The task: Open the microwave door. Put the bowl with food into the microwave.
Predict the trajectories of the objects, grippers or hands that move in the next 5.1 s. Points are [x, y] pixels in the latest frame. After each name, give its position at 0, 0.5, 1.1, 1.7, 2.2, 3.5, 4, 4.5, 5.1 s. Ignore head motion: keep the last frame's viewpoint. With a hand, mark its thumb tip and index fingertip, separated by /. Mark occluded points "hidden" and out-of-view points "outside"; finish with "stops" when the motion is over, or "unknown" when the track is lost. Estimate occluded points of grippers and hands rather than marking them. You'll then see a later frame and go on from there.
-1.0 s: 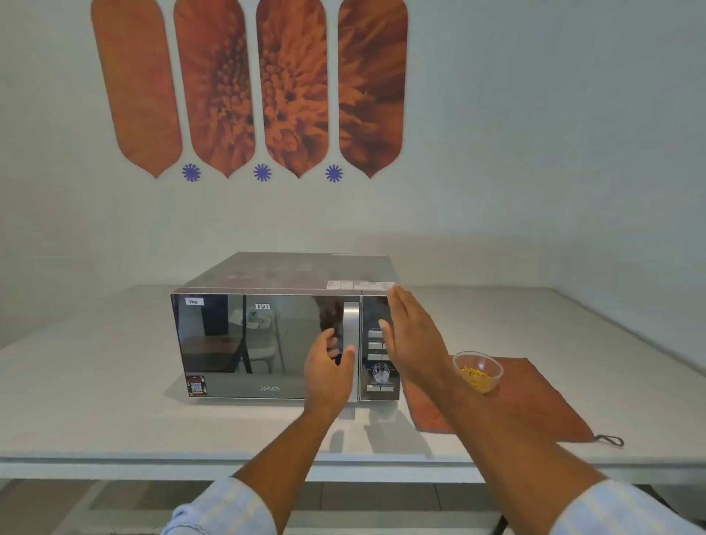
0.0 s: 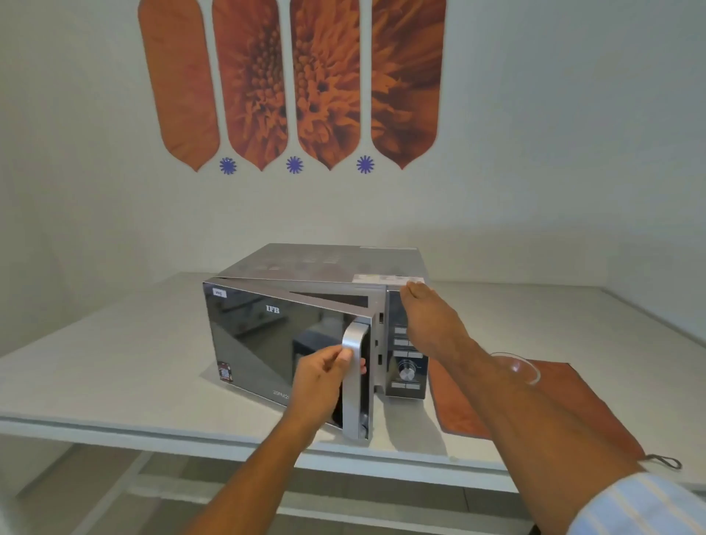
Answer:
microwave door: [282, 356] [250, 381] [188, 407] [134, 415] [139, 407] stops
glass bowl of yellow snacks: [515, 370] [515, 370] [515, 370] [515, 370] [515, 370] [512, 371] [514, 370] [495, 358] [377, 368]
left hand: [349, 346]/[365, 356] [287, 291]/[262, 305] [266, 345]/[201, 314] [228, 350]/[154, 316] [308, 293]/[279, 275] [485, 347]/[506, 359] [484, 345]/[502, 356] [454, 339]/[479, 343] [337, 365]/[360, 346]
right hand: [412, 325]/[403, 291] [409, 325]/[402, 292] [397, 329]/[403, 288] [394, 322]/[404, 286] [400, 301]/[416, 272] [531, 362]/[524, 361] [533, 363]/[536, 359] [522, 352]/[527, 340] [401, 365]/[409, 347]

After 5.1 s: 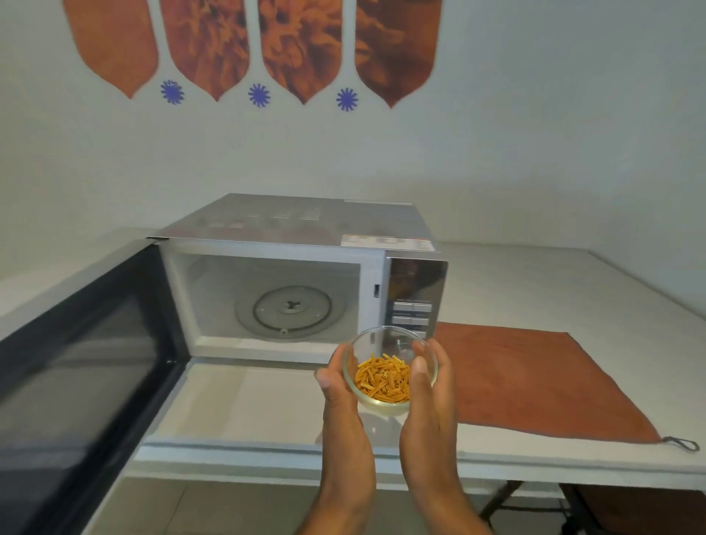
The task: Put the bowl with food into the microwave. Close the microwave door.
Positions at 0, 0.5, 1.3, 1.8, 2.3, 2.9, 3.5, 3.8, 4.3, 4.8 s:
microwave door: [79, 386] [79, 386] [79, 386] [79, 386] [79, 386] [79, 386] [121, 404] [166, 393] [264, 345] [274, 322]
glass bowl of yellow snacks: [387, 371] [289, 329] [284, 298] [283, 296] [272, 298] [272, 298] [272, 298] [272, 298] hidden hidden
left hand: [335, 378]/[358, 334] [230, 319]/[265, 305] [244, 265]/[262, 280] [243, 267]/[259, 282] [223, 302]/[224, 294] [84, 328]/[87, 244] outside [1, 393]/[95, 327] [281, 318]/[305, 270] [327, 279]/[333, 239]
right hand: [418, 363]/[422, 333] [318, 311]/[329, 299] [304, 271]/[304, 277] [309, 273]/[316, 275] [303, 288]/[317, 271] [343, 278]/[366, 238] [362, 276]/[382, 256] [374, 268]/[381, 250] [390, 244]/[375, 255] [382, 267]/[381, 238]

